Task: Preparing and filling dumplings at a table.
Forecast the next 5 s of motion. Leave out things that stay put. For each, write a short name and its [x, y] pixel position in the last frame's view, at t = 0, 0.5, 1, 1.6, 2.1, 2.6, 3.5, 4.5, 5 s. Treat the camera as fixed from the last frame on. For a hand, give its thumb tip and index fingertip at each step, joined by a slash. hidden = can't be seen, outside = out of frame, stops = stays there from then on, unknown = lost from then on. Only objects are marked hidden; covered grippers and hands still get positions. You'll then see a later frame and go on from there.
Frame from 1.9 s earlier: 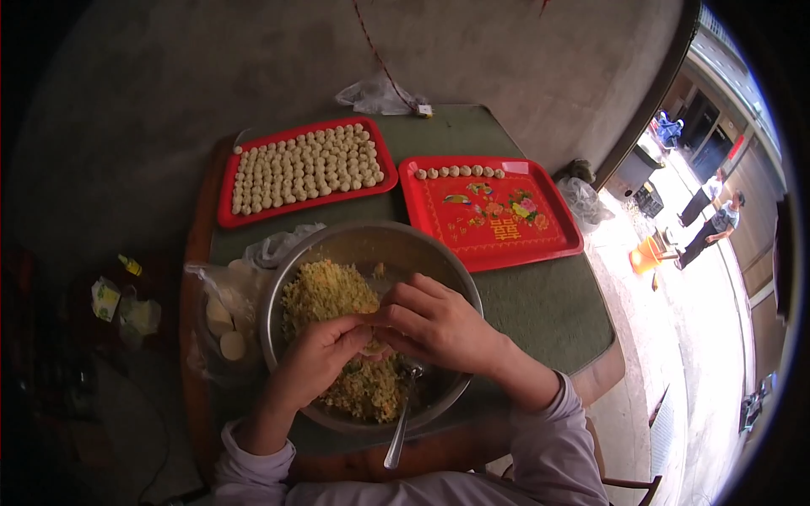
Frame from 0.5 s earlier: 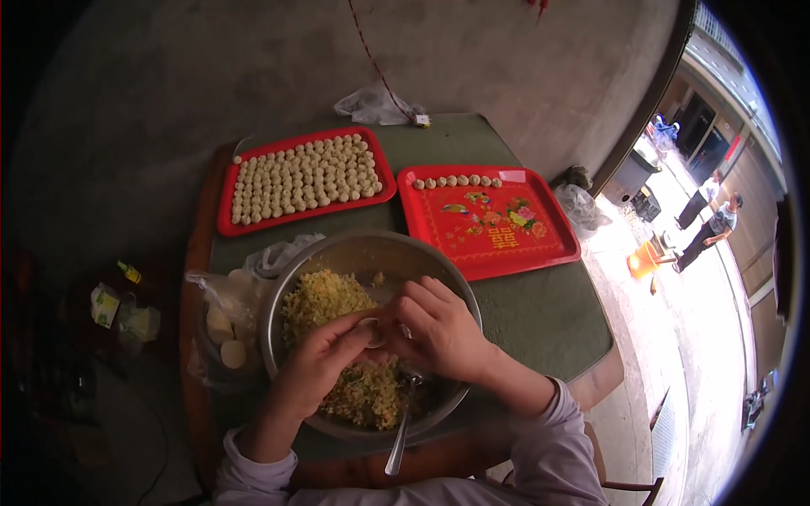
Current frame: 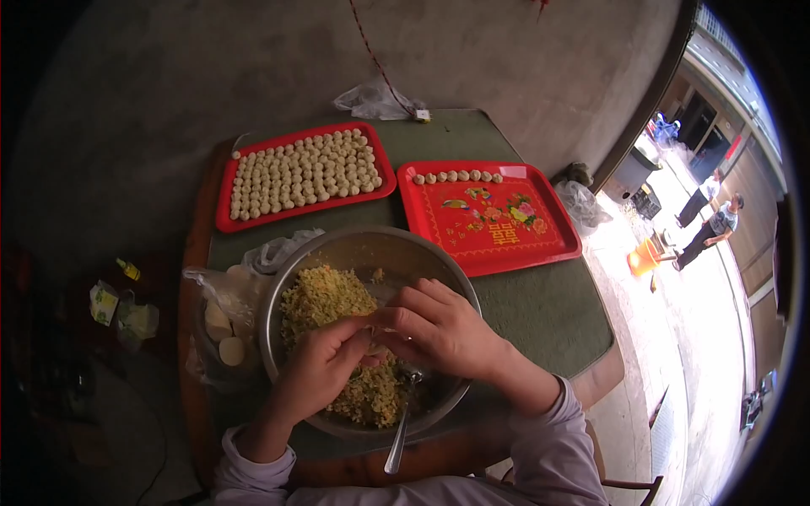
left hand: [366, 331]/[385, 320] [367, 327]/[383, 311] [365, 325]/[382, 312] [375, 330]/[388, 313] [370, 329]/[384, 320] [379, 344]/[389, 316] [367, 322]/[381, 307] stops
right hand: [392, 340]/[382, 324] [390, 333]/[395, 323] [395, 334]/[389, 323] [394, 333]/[397, 319] [399, 345]/[405, 332] [398, 336]/[405, 325] [408, 329]/[408, 310] [408, 330]/[406, 321] [399, 328]/[399, 315]

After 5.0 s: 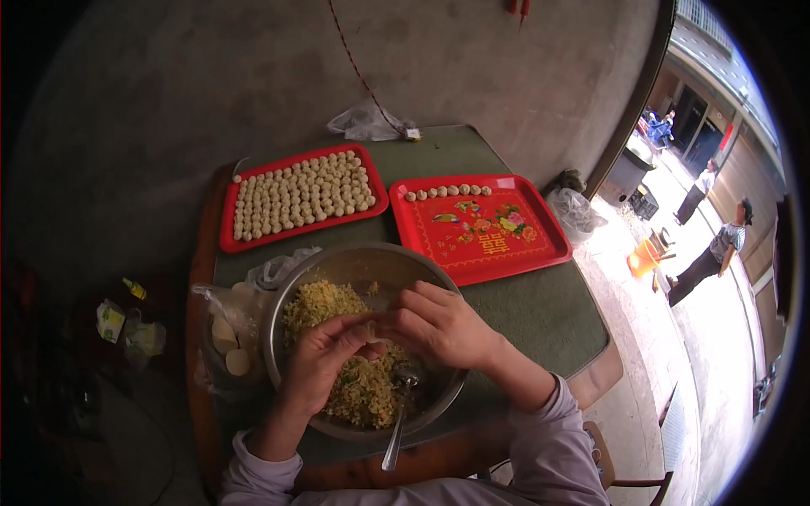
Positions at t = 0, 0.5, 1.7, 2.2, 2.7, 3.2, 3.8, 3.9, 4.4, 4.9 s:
left hand: [362, 332]/[377, 316] [360, 326]/[369, 311] [360, 330]/[366, 317] [365, 333]/[367, 317] [362, 331]/[365, 318] [366, 333]/[367, 321] [363, 329]/[367, 317] [361, 328]/[366, 314] [360, 331]/[367, 316] [360, 330]/[362, 324]
right hand: [392, 335]/[390, 322] [389, 330]/[393, 320] [392, 335]/[397, 321] [394, 337]/[395, 318] [397, 332]/[394, 316] [392, 335]/[397, 322] [405, 316]/[400, 301] [405, 312]/[399, 299] [390, 332]/[395, 320] [391, 333]/[396, 319]

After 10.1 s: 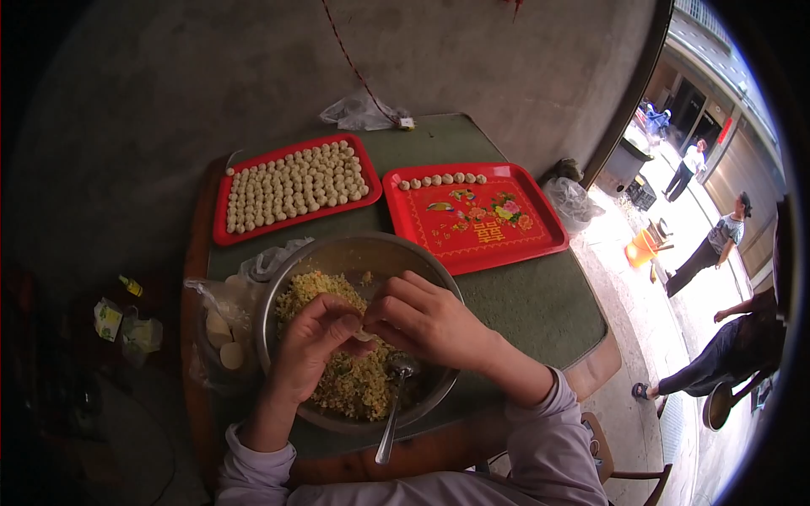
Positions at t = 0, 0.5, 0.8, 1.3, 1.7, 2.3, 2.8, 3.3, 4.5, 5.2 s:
small round dumpling: [363, 333] [362, 337] [364, 341] [364, 319] [358, 346] [335, 388] [333, 395] [329, 402] [294, 424] [320, 421]
left hand: [350, 317]/[357, 310] [347, 317]/[358, 317] [352, 320]/[359, 315] [348, 322]/[349, 303] [340, 350]/[338, 332] [312, 387]/[313, 374] [313, 400]/[317, 385] [310, 403]/[328, 369] [279, 427]/[288, 393] [307, 427]/[311, 385]
right hand: [381, 327]/[379, 320] [378, 332]/[379, 319] [377, 337]/[377, 326] [377, 332]/[374, 303] [373, 360]/[364, 329] [348, 402]/[330, 376] [342, 415]/[336, 384] [343, 427]/[333, 401] [317, 445]/[304, 430] [340, 436]/[330, 419]

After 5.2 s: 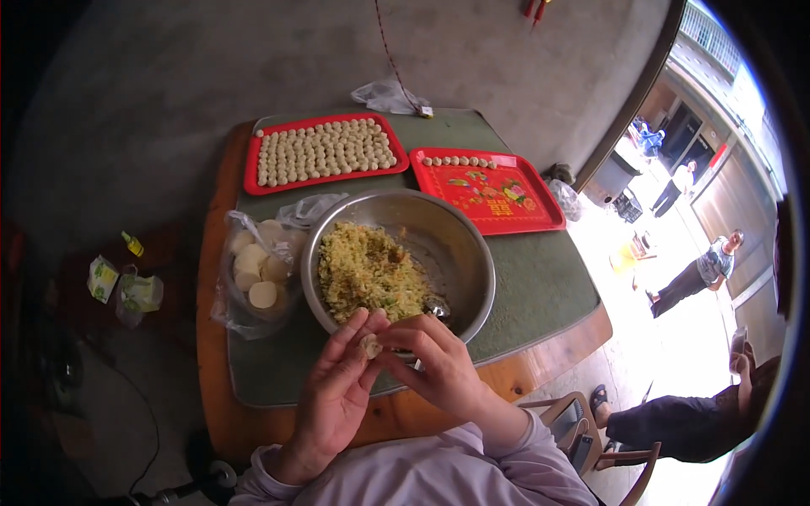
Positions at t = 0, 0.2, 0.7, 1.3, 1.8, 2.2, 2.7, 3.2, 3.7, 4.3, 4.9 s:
small round dumpling: [371, 347] [377, 342] [392, 333] [400, 328] [421, 309] [424, 302] [422, 295] [504, 178] [497, 171] stops
left hand: [359, 353]/[362, 312] [365, 351]/[369, 311] [378, 339]/[382, 298] [388, 327]/[394, 289] [405, 308]/[412, 269] [413, 300]/[415, 258] [408, 291]/[414, 254] [346, 278]/[349, 250] [304, 291]/[306, 264] [297, 299]/[304, 268] [287, 303]/[308, 269]
right hand: [388, 363]/[385, 340] [395, 364]/[390, 347] [400, 353]/[406, 323] [420, 348]/[430, 316] [429, 326]/[429, 293] [435, 307]/[435, 291] [427, 308]/[431, 288] [503, 176]/[506, 171] [496, 167]/[499, 162] stops

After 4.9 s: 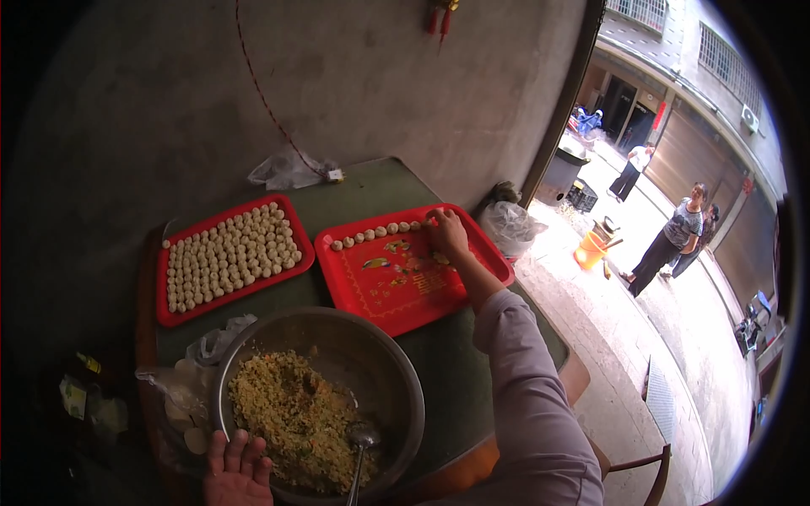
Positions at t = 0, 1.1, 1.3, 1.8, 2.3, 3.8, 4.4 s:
left hand: [207, 468]/[220, 424] outside/[147, 478] unknown
right hand: [428, 223]/[433, 214] [432, 409]/[411, 399] [415, 450]/[395, 438] outside outside outside outside

